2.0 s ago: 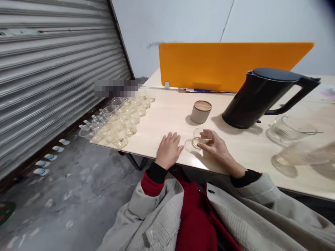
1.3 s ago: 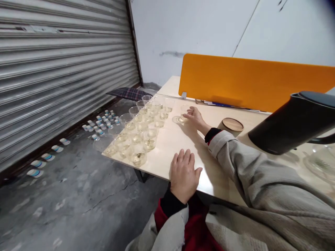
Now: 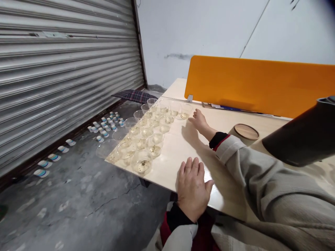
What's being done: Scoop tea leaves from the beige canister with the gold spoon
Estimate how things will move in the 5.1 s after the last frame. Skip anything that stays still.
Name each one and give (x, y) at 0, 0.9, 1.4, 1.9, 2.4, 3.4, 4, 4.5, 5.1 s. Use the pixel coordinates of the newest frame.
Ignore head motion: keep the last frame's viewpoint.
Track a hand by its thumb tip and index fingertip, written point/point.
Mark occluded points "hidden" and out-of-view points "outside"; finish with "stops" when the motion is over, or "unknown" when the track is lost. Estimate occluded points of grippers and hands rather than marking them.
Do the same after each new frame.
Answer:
clear plastic cup: hidden hidden outside outside outside (247, 172) (250, 175) (252, 172) (252, 172)
beige tea canister: (242, 137) (242, 137) (242, 137) (242, 137) (242, 137) (242, 137) (242, 137) (242, 137) (251, 147)
round wooden lid: (246, 132) (246, 132) (246, 132) (246, 132) (246, 132) (246, 132) (246, 132) (246, 132) (259, 138)
left hand: (212, 180)/(202, 163) (204, 175)/(199, 162) (204, 172)/(197, 160) (206, 173)/(197, 161) (208, 173)/(197, 161) (208, 176)/(200, 162) stops
right hand: (186, 119)/(194, 107) (309, 232)/(290, 211) outside outside outside (258, 180)/(250, 185) (260, 188)/(251, 179) (237, 133)/(243, 117) (245, 138)/(248, 132)

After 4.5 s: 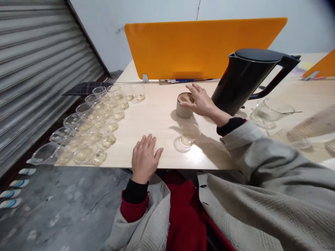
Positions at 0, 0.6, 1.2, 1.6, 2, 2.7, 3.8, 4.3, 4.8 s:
beige tea canister: (184, 107) (194, 112) (220, 148) (220, 154) (205, 159) (187, 154) stops
round wooden lid: (185, 98) (196, 103) (224, 141) (224, 150) (233, 141) (218, 139) (223, 139) stops
long gold spoon: (286, 113) (286, 113) (286, 113) (286, 113) (286, 113) (286, 113) (290, 107) (278, 122) (212, 153)
left hand: (160, 148)/(157, 138) (161, 147)/(157, 138) (224, 171)/(212, 139) (229, 165)/(219, 138) (217, 174)/(197, 144) (199, 167)/(181, 141) (197, 164)/(180, 140) (198, 165)/(181, 140) (201, 168)/(181, 141)
right hand: (180, 104)/(185, 87) (187, 107)/(191, 100) (213, 144)/(217, 128) (215, 150)/(216, 132) (234, 141)/(226, 126) (209, 142)/(213, 129) (302, 106)/(294, 106) (321, 130)/(312, 126) (232, 152)/(226, 155)

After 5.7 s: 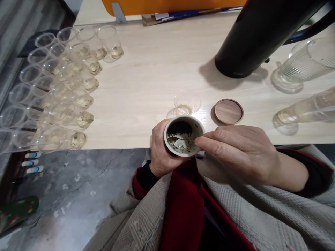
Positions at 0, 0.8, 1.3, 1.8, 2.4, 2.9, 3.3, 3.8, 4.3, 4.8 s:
long gold spoon: (193, 139) (192, 144) (199, 137) (192, 137) (201, 132) (200, 140) (200, 133) (206, 132) (196, 140) (194, 146)
right hand: (211, 146)/(192, 149) (212, 144)/(197, 147) (221, 135)/(203, 139) (204, 131)/(199, 141) (219, 120)/(218, 127) (212, 128)/(214, 146) (217, 119)/(209, 124) (231, 130)/(225, 133) (216, 140)/(203, 146) (208, 144)/(204, 152)

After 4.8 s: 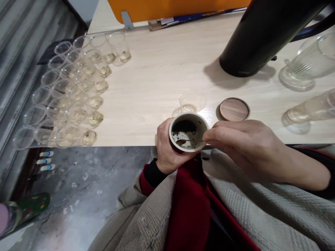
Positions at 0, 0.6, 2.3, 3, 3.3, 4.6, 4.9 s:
beige tea canister: (188, 133) (188, 134) (189, 135) (189, 134) (191, 135) (181, 144) (170, 140)
round wooden lid: (234, 109) (234, 109) (234, 109) (234, 109) (234, 109) (186, 141) (162, 128)
long gold spoon: (200, 140) (225, 99) outside outside stops
left hand: (202, 149)/(176, 120) (202, 148)/(175, 118) (196, 143)/(174, 117) (197, 143)/(176, 118) (199, 145)/(177, 118) (198, 148)/(181, 124) (182, 144)/(149, 114)
right hand: (214, 139)/(210, 148) (260, 83)/(258, 90) outside (332, 74)/outside (222, 120)/(228, 96) (180, 152)/(171, 126) (228, 138)/(215, 105)

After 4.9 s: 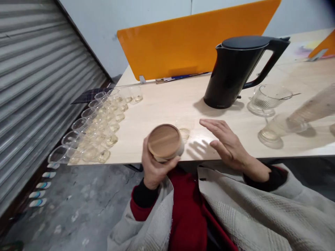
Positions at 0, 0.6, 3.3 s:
beige tea canister: (169, 146) (177, 102) (178, 102)
round wooden lid: (164, 141) (177, 94) (178, 93)
black electric kettle: (232, 73) (232, 73) (240, 92)
left hand: (178, 155)/(155, 133) (183, 107)/(174, 93) (231, 137)/(215, 116)
right hand: (208, 146)/(197, 125) (212, 138)/(207, 136) (285, 76)/(291, 83)

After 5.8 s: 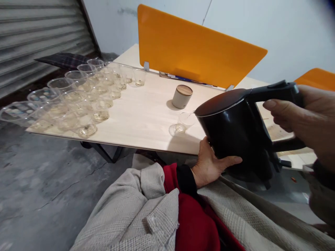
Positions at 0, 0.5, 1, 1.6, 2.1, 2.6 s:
black electric kettle: (234, 138) (237, 136) (249, 117) (227, 87) (224, 85) (227, 84)
left hand: (250, 158)/(225, 136) (251, 157)/(221, 136) (236, 142)/(213, 116) (221, 156)/(223, 140) (212, 160)/(216, 151) (175, 124)/(173, 117)

